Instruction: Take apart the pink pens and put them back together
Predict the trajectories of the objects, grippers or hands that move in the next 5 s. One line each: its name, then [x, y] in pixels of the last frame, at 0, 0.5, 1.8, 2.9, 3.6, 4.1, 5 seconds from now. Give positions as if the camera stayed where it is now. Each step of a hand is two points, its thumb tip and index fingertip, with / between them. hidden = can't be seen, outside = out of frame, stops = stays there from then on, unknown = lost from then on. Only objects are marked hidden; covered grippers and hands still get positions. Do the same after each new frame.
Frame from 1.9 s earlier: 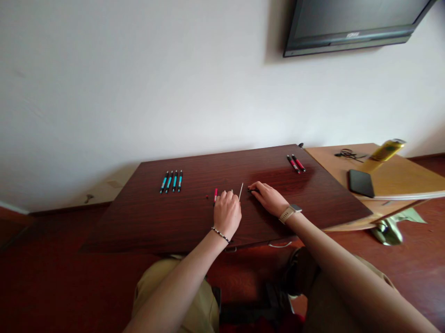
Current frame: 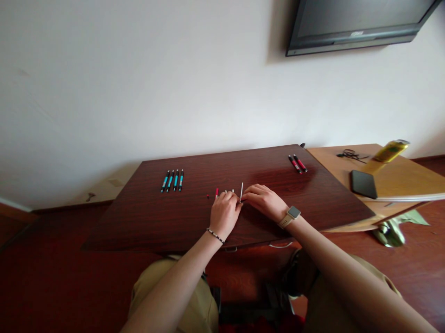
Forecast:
black pen grip section: [244, 201] [245, 200] [243, 197] [254, 187] [255, 185] [260, 186] [240, 200]
left hand: [240, 204]/[240, 204] [238, 202]/[240, 205] [242, 200]/[242, 202] [246, 206]/[246, 211] [244, 206]/[244, 210] [238, 203]/[239, 206] [236, 199]/[235, 206]
right hand: [247, 201]/[240, 202] [249, 199]/[242, 199] [242, 207]/[241, 199] [248, 192]/[249, 189] [249, 190]/[251, 185] [257, 189]/[257, 185] [241, 203]/[243, 208]

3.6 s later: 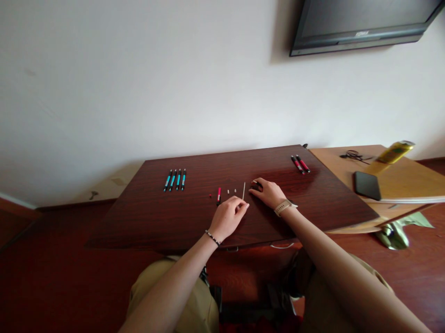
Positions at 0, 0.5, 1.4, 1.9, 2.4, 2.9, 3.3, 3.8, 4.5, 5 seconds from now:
black pen grip section: [257, 185] [263, 186] [243, 200] [242, 200] [241, 201] [241, 203] [241, 203] [247, 197] [263, 187] [259, 190]
left hand: [247, 206]/[247, 209] [240, 202]/[242, 205] [238, 198]/[238, 205] [238, 197]/[236, 207] stops
right hand: [251, 190]/[253, 185] [260, 188]/[260, 185] [244, 202]/[245, 207] [242, 204]/[241, 203] [242, 205]/[240, 205] [242, 208]/[239, 205] [241, 207]/[238, 204] [246, 200]/[244, 197] [264, 186]/[264, 184] [258, 191]/[256, 188]

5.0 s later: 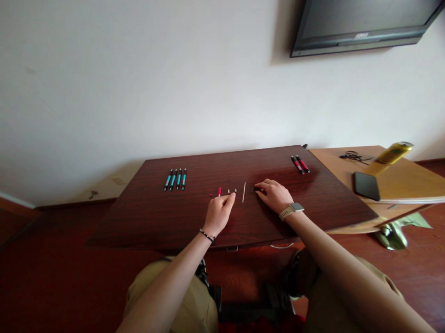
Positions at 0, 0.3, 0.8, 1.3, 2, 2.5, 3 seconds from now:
small metal pen tip: hidden hidden hidden hidden [242, 204] [257, 185] [269, 188]
left hand: [235, 194]/[225, 210] [235, 195]/[224, 210] [235, 195]/[225, 211] [238, 198]/[230, 210] [244, 207]/[237, 215] [243, 208]/[235, 217] [248, 214]/[241, 222]
right hand: [258, 191]/[256, 188] [258, 193]/[254, 181] [259, 194]/[257, 176] [257, 192]/[252, 182] [246, 213]/[241, 207] [261, 189]/[258, 187] [271, 187]/[272, 187]

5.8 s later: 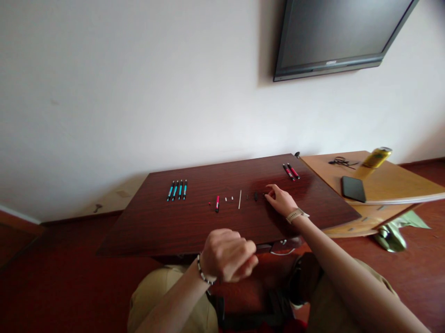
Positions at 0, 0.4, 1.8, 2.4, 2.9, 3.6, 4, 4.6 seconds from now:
black smartphone: [353, 189] [353, 189] hidden [300, 181] [293, 182] [290, 182] [290, 183] [289, 187]
left hand: [251, 268]/[247, 264] [236, 221]/[233, 224] [236, 220]/[234, 223] stops
right hand: [267, 196]/[266, 188] [308, 182]/[317, 175] unknown

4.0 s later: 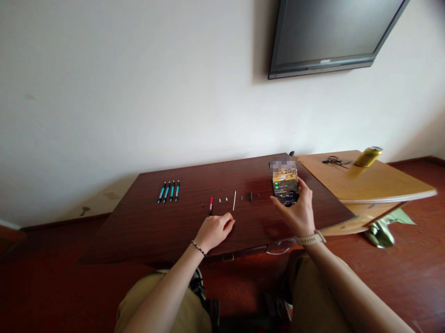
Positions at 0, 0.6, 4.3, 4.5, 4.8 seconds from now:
black smartphone: [285, 183] [283, 187] [324, 186] [330, 187] [330, 187]
right hand: [273, 198]/[297, 179] [272, 198]/[287, 189] [327, 172]/[331, 172] unknown

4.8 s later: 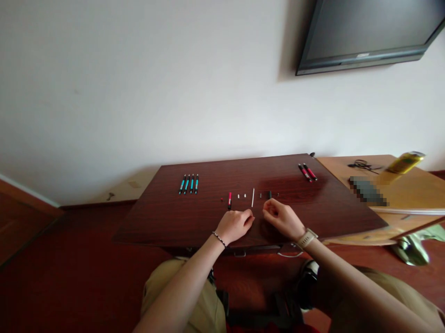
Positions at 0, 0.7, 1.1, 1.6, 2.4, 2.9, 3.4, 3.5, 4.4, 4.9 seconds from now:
white ink refill: [253, 198] [253, 198] [253, 198] [253, 198] [253, 198] [253, 198] [253, 198] [254, 197] [246, 205] [253, 202]
pink pen barrel: [230, 200] [230, 200] [230, 200] [230, 200] [231, 195] [239, 199] [243, 201] [242, 199] [235, 205] [234, 204]
left hand: [253, 219]/[249, 220] [254, 219]/[250, 222] [256, 219]/[254, 222] [230, 204]/[231, 184] [233, 205]/[233, 184] [242, 209]/[244, 191] [242, 213]/[252, 205] [239, 211]/[251, 204] [239, 206]/[242, 204] [239, 205]/[241, 203]
right hand: [265, 212]/[266, 212] [257, 222]/[258, 222] [257, 223]/[258, 221] [257, 223]/[256, 222] [256, 222]/[256, 221] [262, 206]/[260, 206] [265, 199]/[257, 195] [263, 199]/[255, 195] [248, 203]/[249, 204] [257, 199]/[256, 200]

